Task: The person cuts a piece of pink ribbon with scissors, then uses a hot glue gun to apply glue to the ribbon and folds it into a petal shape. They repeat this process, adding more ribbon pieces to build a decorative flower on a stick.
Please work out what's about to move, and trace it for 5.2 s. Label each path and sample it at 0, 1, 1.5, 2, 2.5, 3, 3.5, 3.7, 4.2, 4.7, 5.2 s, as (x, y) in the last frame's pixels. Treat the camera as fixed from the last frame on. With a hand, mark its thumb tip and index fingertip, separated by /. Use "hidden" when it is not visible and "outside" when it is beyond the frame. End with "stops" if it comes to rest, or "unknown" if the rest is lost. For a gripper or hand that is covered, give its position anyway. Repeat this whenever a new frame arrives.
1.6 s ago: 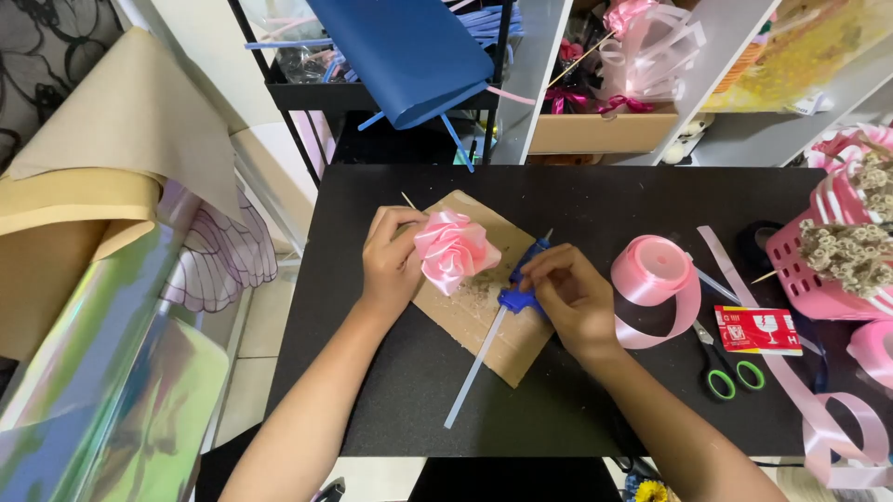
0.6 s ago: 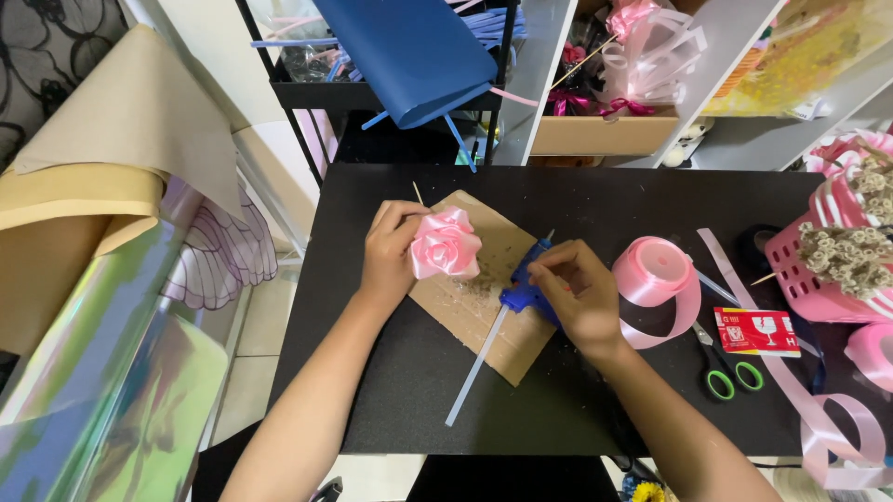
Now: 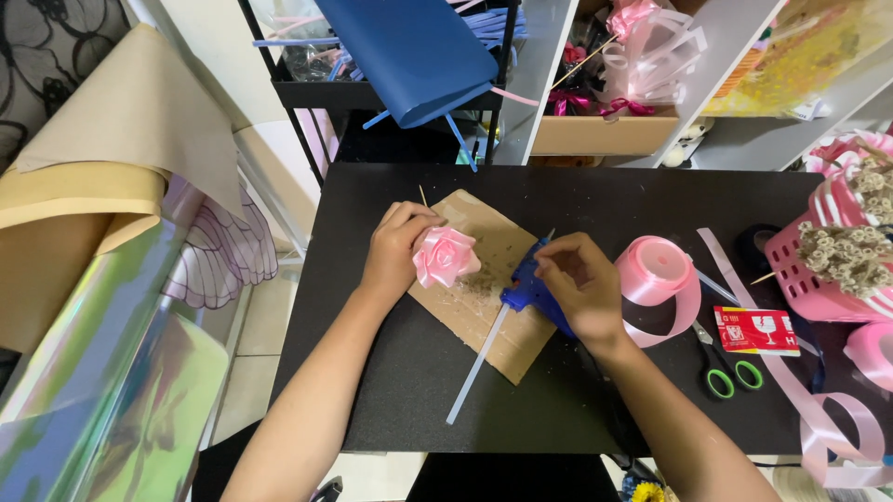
red printed card: (756, 330) (756, 330) (756, 330) (756, 330) (745, 331) (764, 346) (684, 369) (655, 358) (683, 350) (686, 348) (659, 347)
left hand: (437, 225)/(444, 225) (405, 225)/(423, 211) (403, 212)/(409, 209) (404, 211)/(424, 206) (587, 295)/(610, 292) (616, 304)/(638, 307) (615, 315)/(633, 311) (607, 309)/(622, 308) (618, 316)/(625, 323) (628, 307)/(631, 293) (614, 326)/(630, 329)
right hand: (545, 259)/(541, 253) (552, 255)/(542, 251) (595, 229)/(586, 223) (781, 363)/(780, 350) (755, 346)/(748, 302) (780, 343)/(786, 336) (677, 366)/(671, 358) (658, 357)/(651, 349) (686, 350)/(686, 351) (690, 346)/(688, 348) (673, 350)/(675, 345)

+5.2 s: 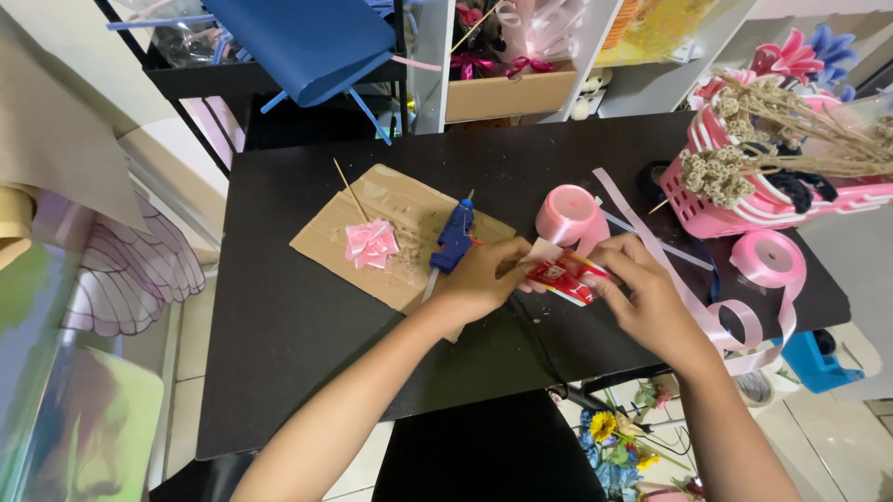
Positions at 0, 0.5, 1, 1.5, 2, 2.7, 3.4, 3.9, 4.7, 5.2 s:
red printed card: (565, 276) (565, 273) (563, 276) (564, 287) (559, 311) (554, 310) (541, 311) (541, 304) stops
green-handled scissors: (645, 290) (645, 290) (645, 290) (645, 290) (645, 290) (645, 290) (627, 290) (651, 312) (606, 332) (608, 333)
left hand: (532, 268)/(546, 269) (535, 280)/(552, 263) (534, 273)/(550, 258) (530, 281)/(547, 267) (547, 306)/(538, 298) (540, 309)/(527, 295) (551, 300)/(567, 292) (553, 289)/(565, 294) stops
right hand: (584, 280)/(585, 276) (573, 274)/(569, 254) (576, 278)/(571, 266) (570, 285)/(561, 270) (555, 305)/(546, 298) (582, 291)/(579, 293) (630, 314)/(638, 289) (665, 343)/(665, 314) (617, 365)/(574, 336) (612, 359)/(584, 336)

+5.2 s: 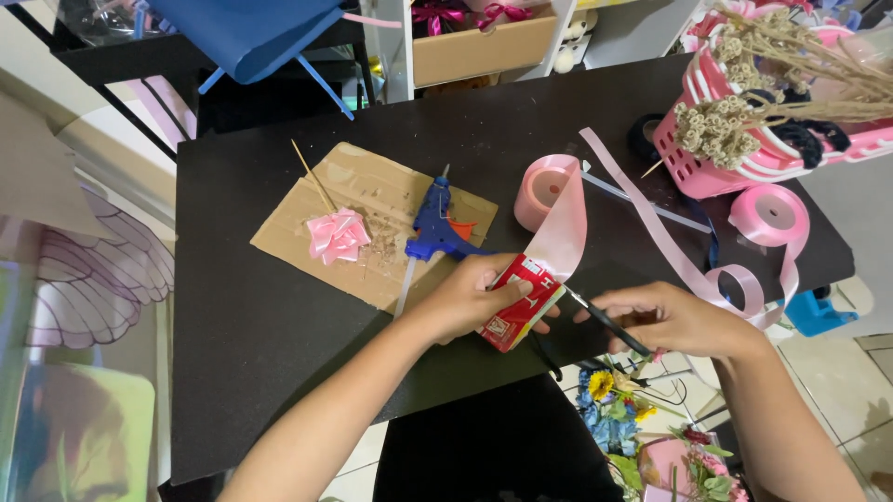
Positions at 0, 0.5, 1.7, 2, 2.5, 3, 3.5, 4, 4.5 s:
red printed card: (519, 303) (523, 306) (528, 319) (532, 326) (531, 332) (525, 306) (532, 303) (585, 258) (623, 245)
green-handled scissors: (603, 319) (602, 318) (588, 322) (586, 321) (587, 321) (650, 250) (638, 270) stops
cut piece of pink ribbon: hidden hidden hidden hidden hidden hidden hidden (507, 258) (460, 202)
left hand: (533, 285)/(551, 278) (538, 288)/(554, 282) (551, 312)/(565, 304) (552, 316)/(565, 311) (555, 331)/(566, 324) (540, 292)/(554, 275) (542, 287)/(520, 283) (494, 230)/(496, 241) (466, 186)/(472, 196)
right hand: (608, 344)/(577, 320) (602, 353)/(576, 332) (590, 352)/(566, 326) (592, 370)/(558, 323) (600, 357)/(571, 318) (639, 282)/(676, 271) (562, 320)/(570, 287) (617, 258)/(605, 274) (636, 241)/(666, 195)

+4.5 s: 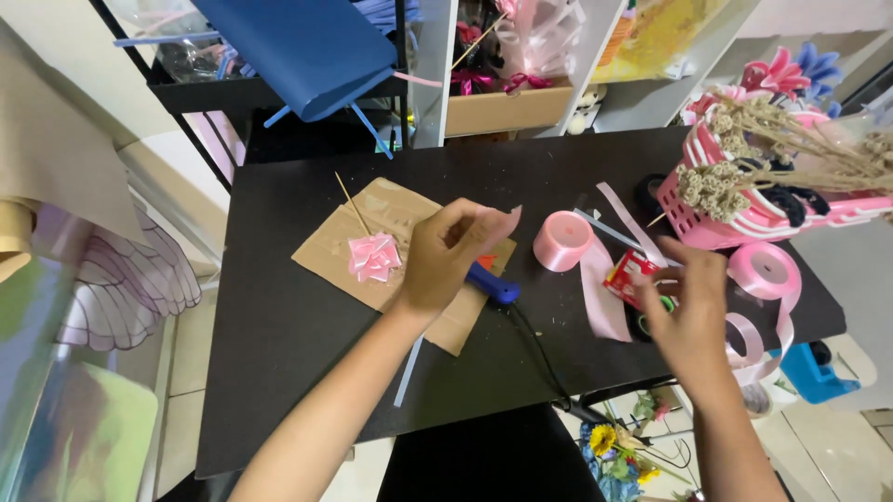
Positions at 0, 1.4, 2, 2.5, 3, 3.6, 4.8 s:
blue hot glue gun: (483, 276) (460, 252) (458, 244) (440, 259) (441, 259) (453, 250) (458, 270)
cut piece of pink ribbon: (495, 227) (394, 197) (376, 180) (411, 188) (416, 187) (354, 166) (448, 231)
left hand: (502, 214)/(504, 224) (367, 216)/(360, 216) (359, 209)/(360, 179) (387, 215)/(387, 183) (392, 216)/(394, 185) (342, 201)/(327, 166) (431, 247)/(437, 213)
right hand: (644, 277)/(670, 238) (483, 294)/(492, 258) (473, 287)/(481, 241) (455, 290)/(458, 252) (462, 288)/(462, 253) (480, 276)/(469, 244) (472, 234)/(472, 232)

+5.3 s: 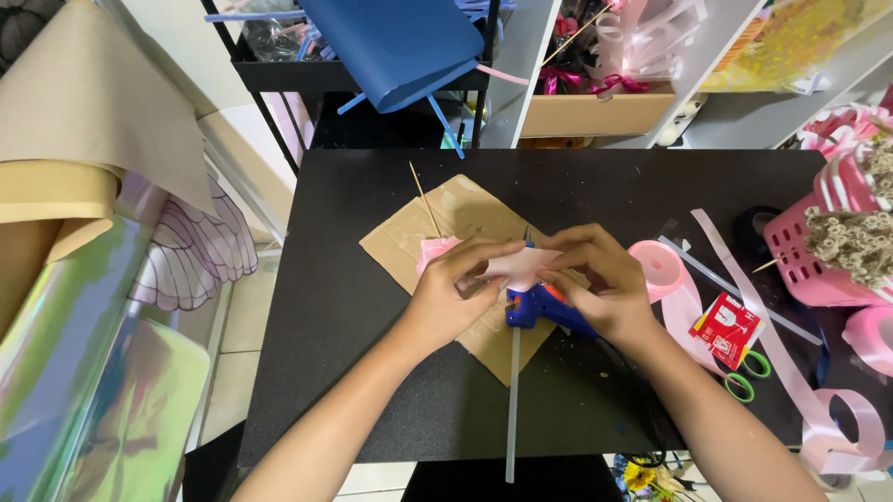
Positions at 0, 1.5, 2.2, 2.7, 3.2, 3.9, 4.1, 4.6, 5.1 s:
cut piece of pink ribbon: (522, 265) (504, 269) (498, 254) (507, 248) (513, 254) (517, 259) (521, 262) (518, 254) (510, 256)
left hand: (506, 280)/(520, 245) (521, 294)/(487, 220) (508, 278)/(489, 228) (506, 275)/(486, 227) (511, 276)/(489, 234) (516, 283)/(495, 242) (519, 286)/(496, 241) (514, 282)/(500, 241) (506, 281)/(497, 243)
right hand: (544, 273)/(548, 266) (530, 279)/(538, 272) (534, 286)/(527, 282) (519, 282)/(528, 275) (520, 282)/(529, 280) (523, 280)/(539, 277) (523, 280)/(535, 276) (521, 282)/(525, 276) (508, 292)/(518, 285)

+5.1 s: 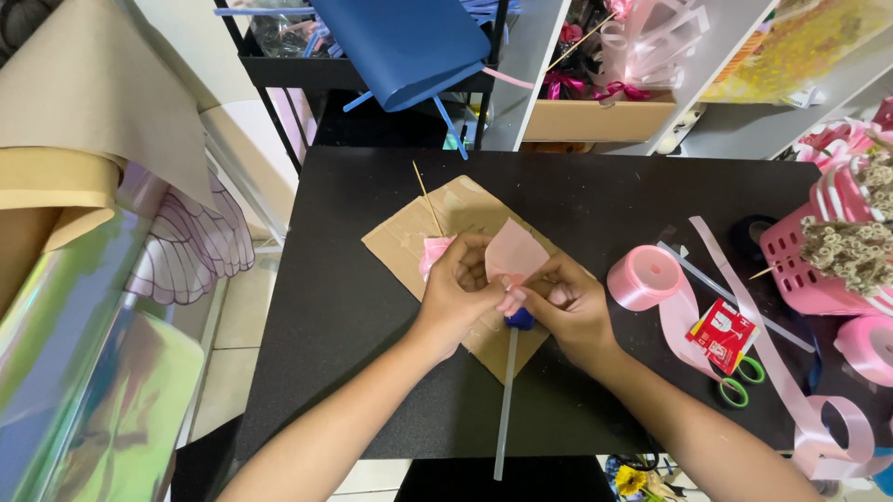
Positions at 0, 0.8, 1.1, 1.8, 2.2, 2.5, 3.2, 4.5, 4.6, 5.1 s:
blue hot glue gun: (520, 315) (520, 315) (520, 315) (520, 315) (520, 315) (520, 315) (532, 293) (517, 313) stops
cut piece of pink ribbon: (513, 257) (520, 267) (528, 282) (516, 289) (512, 289) (511, 295) (463, 228) stops
left hand: (509, 281)/(501, 243) (511, 300)/(515, 264) (515, 301)/(521, 262) (511, 279)/(522, 259) (509, 278)/(523, 259) (511, 285)/(525, 261) (446, 227)/(443, 198) (446, 224)/(446, 220) stops
right hand: (511, 292)/(521, 286) (553, 268)/(555, 247) (549, 268)/(547, 256) (540, 283)/(528, 291) (534, 290)/(525, 299) (534, 292)/(523, 298) (554, 340)/(550, 294) (542, 340)/(528, 303) stops

